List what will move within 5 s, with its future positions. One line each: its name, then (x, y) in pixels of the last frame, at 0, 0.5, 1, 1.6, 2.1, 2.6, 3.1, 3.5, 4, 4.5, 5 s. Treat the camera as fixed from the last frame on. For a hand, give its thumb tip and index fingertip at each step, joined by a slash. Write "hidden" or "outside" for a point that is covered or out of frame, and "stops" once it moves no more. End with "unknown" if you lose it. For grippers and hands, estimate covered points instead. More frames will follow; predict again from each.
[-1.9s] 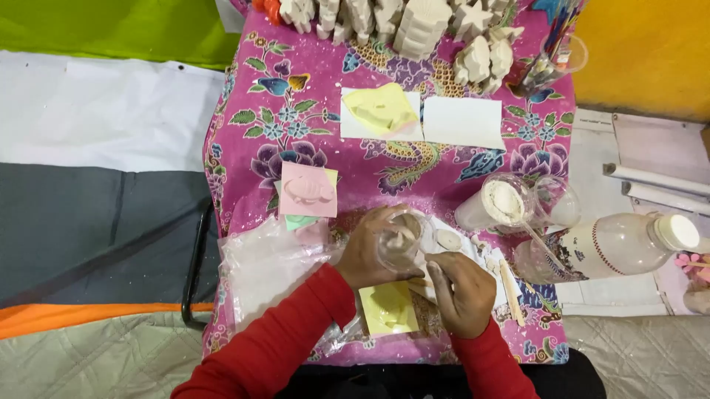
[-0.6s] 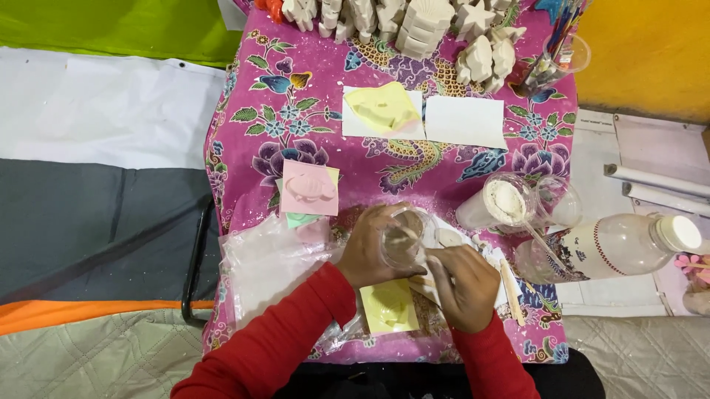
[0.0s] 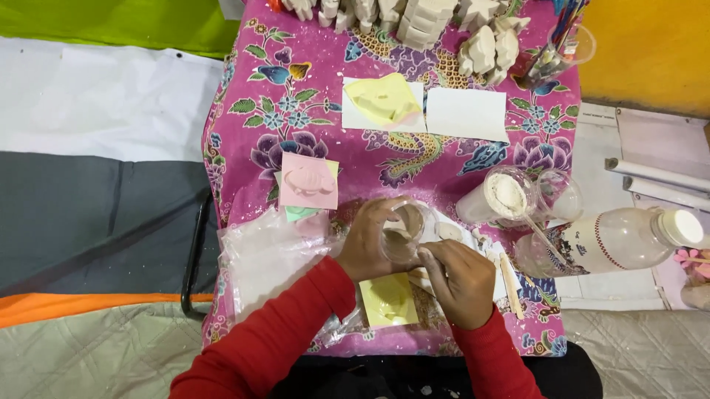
wooden stirring stick: (414, 241) (415, 238) (425, 251) (419, 243) (418, 241) (423, 235) (418, 246) (421, 247) (402, 247) (416, 241) (421, 243)
left hand: (423, 269)/(400, 217) (422, 258)/(399, 219) (422, 257)/(396, 226) (423, 259)/(403, 225) (424, 265)/(402, 228) (421, 259)/(401, 229) (431, 271)/(407, 233) (430, 270)/(408, 235) (423, 255)/(405, 231) (426, 270)/(408, 232) (429, 269)/(407, 227)
right hand: (423, 250)/(422, 249) (432, 267)/(430, 256) (440, 280)/(442, 269) (435, 271)/(435, 260) (434, 260)/(432, 250) (427, 252)/(425, 246) (428, 251)/(424, 245) (435, 255)/(435, 254) (414, 255)/(412, 243) (432, 245)/(431, 241) (435, 248)/(434, 244)

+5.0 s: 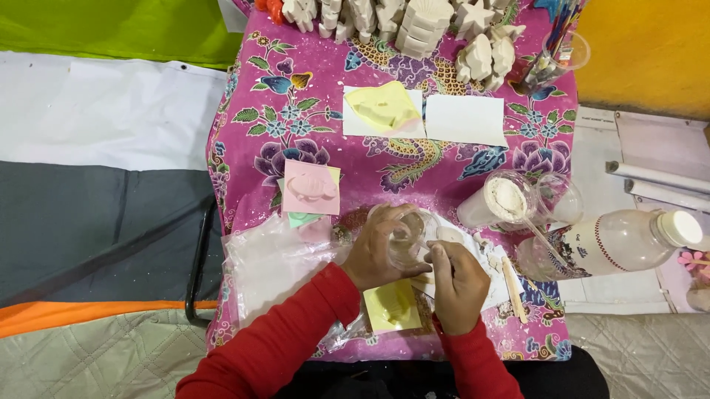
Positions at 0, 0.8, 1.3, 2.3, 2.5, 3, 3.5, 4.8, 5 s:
clear plastic cup of plaster mix: (409, 241) (409, 237) (410, 236) (408, 238) (406, 233) (408, 235) (406, 238) (397, 231) (396, 234)
wooden stirring stick: (420, 244) (409, 248) (414, 248) (411, 252) (414, 248) (411, 245) (408, 245) (401, 233) (400, 238)
left hand: (429, 270)/(406, 228) (412, 239)/(403, 233) (416, 268)/(403, 232) (426, 254)/(412, 212) (421, 247)/(408, 211) (415, 256)/(406, 210) (418, 244)/(399, 212) (416, 262)/(397, 203) (414, 262)/(397, 205)
right hand: (435, 248)/(433, 245) (418, 254)/(414, 248) (428, 249)/(425, 243) (426, 253)/(421, 250) (431, 242)/(425, 247) (422, 245)/(420, 248) (418, 251)/(419, 249) (413, 244)/(410, 244) (406, 254)/(404, 257)

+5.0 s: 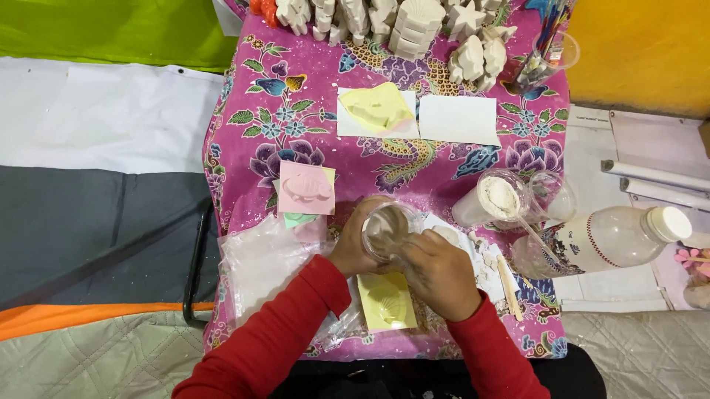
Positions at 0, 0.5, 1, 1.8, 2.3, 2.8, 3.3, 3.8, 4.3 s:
clear plastic cup of plaster mix: (390, 233) (395, 238) (402, 241) (394, 236) (400, 238) (401, 239) (395, 233) (401, 239) (406, 239)
wooden stirring stick: (394, 237) (403, 238) (408, 248) (402, 240) (406, 246) (404, 246) (397, 245) (410, 246) (421, 240)
left hand: (408, 260)/(391, 204) (411, 258)/(398, 211) (417, 256)/(403, 214) (413, 255)/(395, 207) (416, 256)/(400, 211) (416, 255)/(401, 210) (410, 254)/(395, 208) (416, 253)/(401, 211) (419, 253)/(402, 211)
right hand: (400, 252)/(398, 256) (411, 237)/(410, 244) (427, 245)/(416, 246) (413, 240)/(410, 249) (424, 243)/(415, 244) (420, 245)/(410, 243) (400, 254)/(395, 258) (430, 245)/(422, 251) (440, 250)/(435, 243)

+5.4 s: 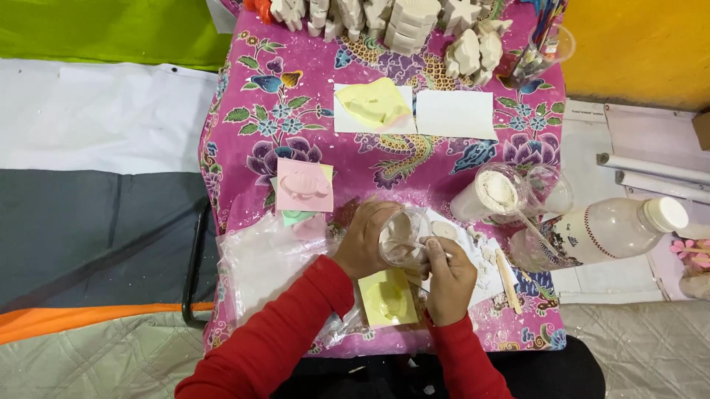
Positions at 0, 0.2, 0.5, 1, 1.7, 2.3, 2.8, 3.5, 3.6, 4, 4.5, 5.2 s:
clear plastic cup of plaster mix: (404, 238) (399, 232) (392, 225) (393, 230) (404, 240) (397, 237) (395, 233) (388, 232) (388, 232) (388, 233) (393, 236) (396, 238)
wooden stirring stick: (416, 243) (401, 242) (393, 238) (399, 242) (407, 243) (397, 245) (402, 236) (391, 240) (391, 240) (393, 253) (410, 254) (418, 248)
left hand: (415, 255)/(398, 211) (415, 248)/(397, 202) (408, 247)/(388, 195) (407, 253)/(394, 202) (412, 252)/(397, 211) (406, 246)/(391, 210) (406, 247)/(384, 207) (403, 258)/(387, 201) (403, 257)/(388, 201) (400, 258)/(384, 205) (403, 258)/(392, 207) (408, 259)/(398, 209)
right hand: (436, 243)/(424, 242) (413, 238)/(404, 239) (401, 248)/(405, 257) (415, 244)/(417, 251) (430, 242)/(420, 244) (409, 241)/(406, 247) (424, 234)/(413, 233) (405, 250)/(399, 252) (410, 253)/(402, 261) (418, 271)/(406, 266) (431, 254)/(422, 251) (441, 250)/(436, 254)

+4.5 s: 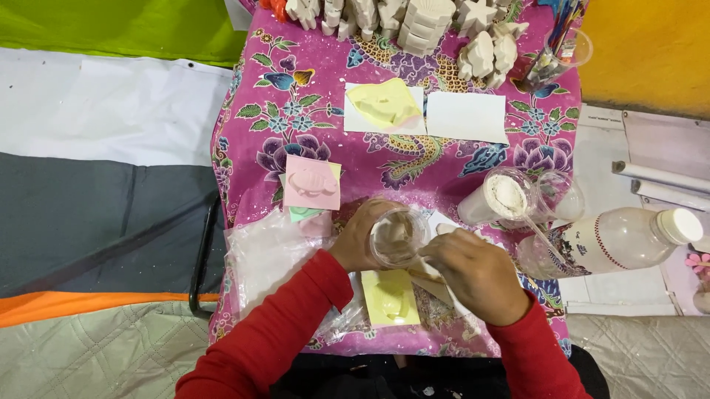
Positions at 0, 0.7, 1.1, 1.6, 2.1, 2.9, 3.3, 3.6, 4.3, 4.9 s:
wooden stirring stick: (413, 255) (421, 249) (423, 240) (415, 246) (399, 253) (409, 251) (401, 241) (396, 237) (412, 237) (393, 240)
right hand: (434, 257)/(425, 253) (443, 253)/(439, 256) (441, 248)/(443, 252) (430, 244)/(428, 247) (418, 259)/(411, 260) (431, 251)/(423, 250) (420, 238)/(411, 239) (405, 239)/(401, 239) (424, 250)/(428, 250) (400, 244)/(397, 247)

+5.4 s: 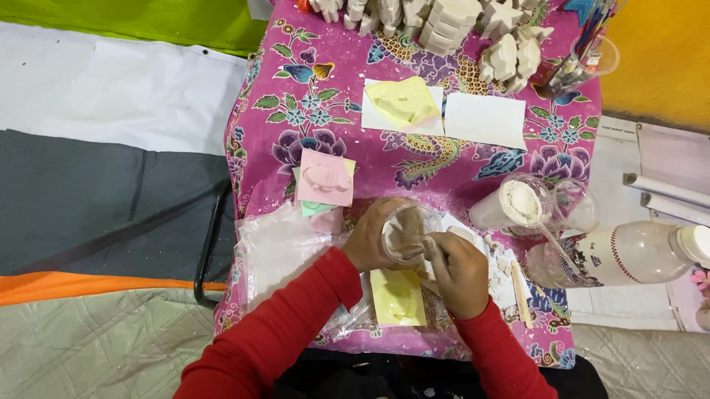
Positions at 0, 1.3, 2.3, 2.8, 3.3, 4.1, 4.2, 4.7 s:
clear plastic cup of plaster mix: (409, 234) (372, 200) (396, 231) stops
wooden stirring stick: (416, 246) (401, 217) (402, 233) (410, 236) (404, 230) (402, 243) (405, 230) (403, 231)
yellow square silicone mold: (398, 297) (410, 244) stops
left hand: (422, 256)/(408, 203) (395, 214)/(357, 170) (413, 234)/(389, 205) (413, 237)/(387, 206) (407, 244)/(390, 204) (410, 232)/(387, 204) (409, 229)/(391, 208) (416, 242)/(388, 203)
right hand: (429, 239)/(426, 243) (414, 241)/(423, 220) (415, 248)/(413, 234) (433, 249)/(428, 236) (415, 247)/(406, 238) (411, 260)/(410, 249) (415, 255)/(414, 243) (419, 251)/(415, 243)

